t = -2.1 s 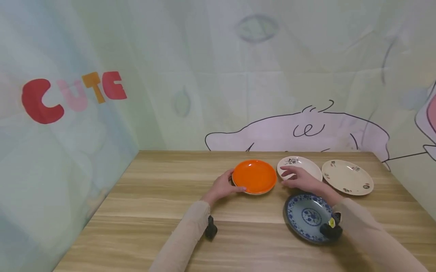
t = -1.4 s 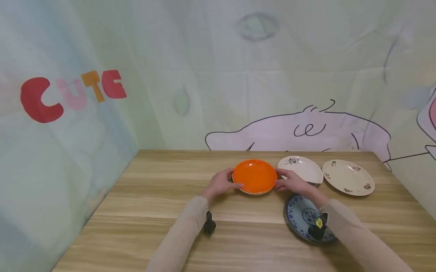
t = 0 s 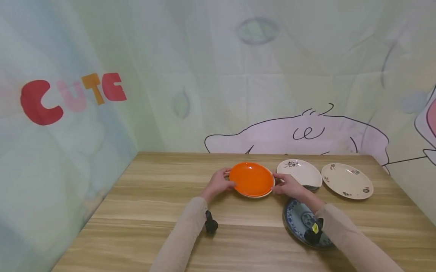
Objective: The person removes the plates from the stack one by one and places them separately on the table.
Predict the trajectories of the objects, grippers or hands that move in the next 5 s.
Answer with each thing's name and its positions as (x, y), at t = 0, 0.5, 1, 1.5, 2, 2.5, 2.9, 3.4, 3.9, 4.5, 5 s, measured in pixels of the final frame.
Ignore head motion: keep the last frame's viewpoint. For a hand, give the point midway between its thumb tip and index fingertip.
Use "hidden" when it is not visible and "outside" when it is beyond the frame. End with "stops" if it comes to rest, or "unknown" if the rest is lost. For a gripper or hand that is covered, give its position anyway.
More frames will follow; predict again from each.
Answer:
orange plate: (251, 179) (249, 180) (247, 180) (245, 179) (232, 175) (213, 174) (207, 176) (208, 179) stops
left hand: (227, 176) (224, 176) (222, 176) (219, 175) (207, 173) (190, 173) (183, 175) (183, 178) (184, 179) (183, 181) (182, 173)

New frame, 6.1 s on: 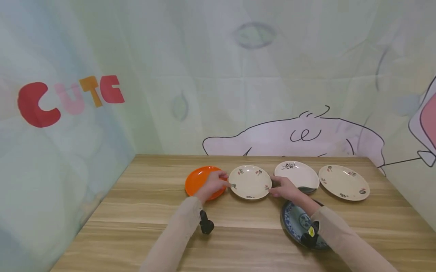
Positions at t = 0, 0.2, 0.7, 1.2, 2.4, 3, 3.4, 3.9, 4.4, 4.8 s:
small cream floral plate: (250, 182) (250, 182) (250, 182) (250, 180) (241, 174) (222, 171) (208, 172) (191, 171) (178, 173) (170, 174)
left hand: (221, 178) (223, 178) (225, 179) (226, 177) (216, 171) (197, 169) (182, 171) (166, 171) (152, 175) (145, 177)

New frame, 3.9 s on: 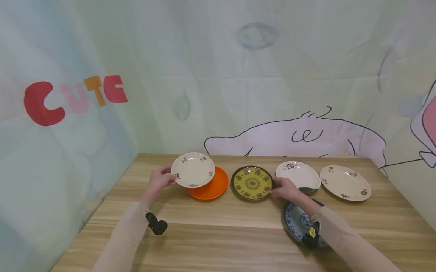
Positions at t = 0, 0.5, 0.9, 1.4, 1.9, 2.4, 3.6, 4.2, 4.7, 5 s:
small cream floral plate: (193, 170) (179, 173) (172, 173) (165, 176) (166, 181) stops
left hand: (168, 170) (154, 174) (147, 176) (140, 182) (141, 186) (142, 187) (139, 189) stops

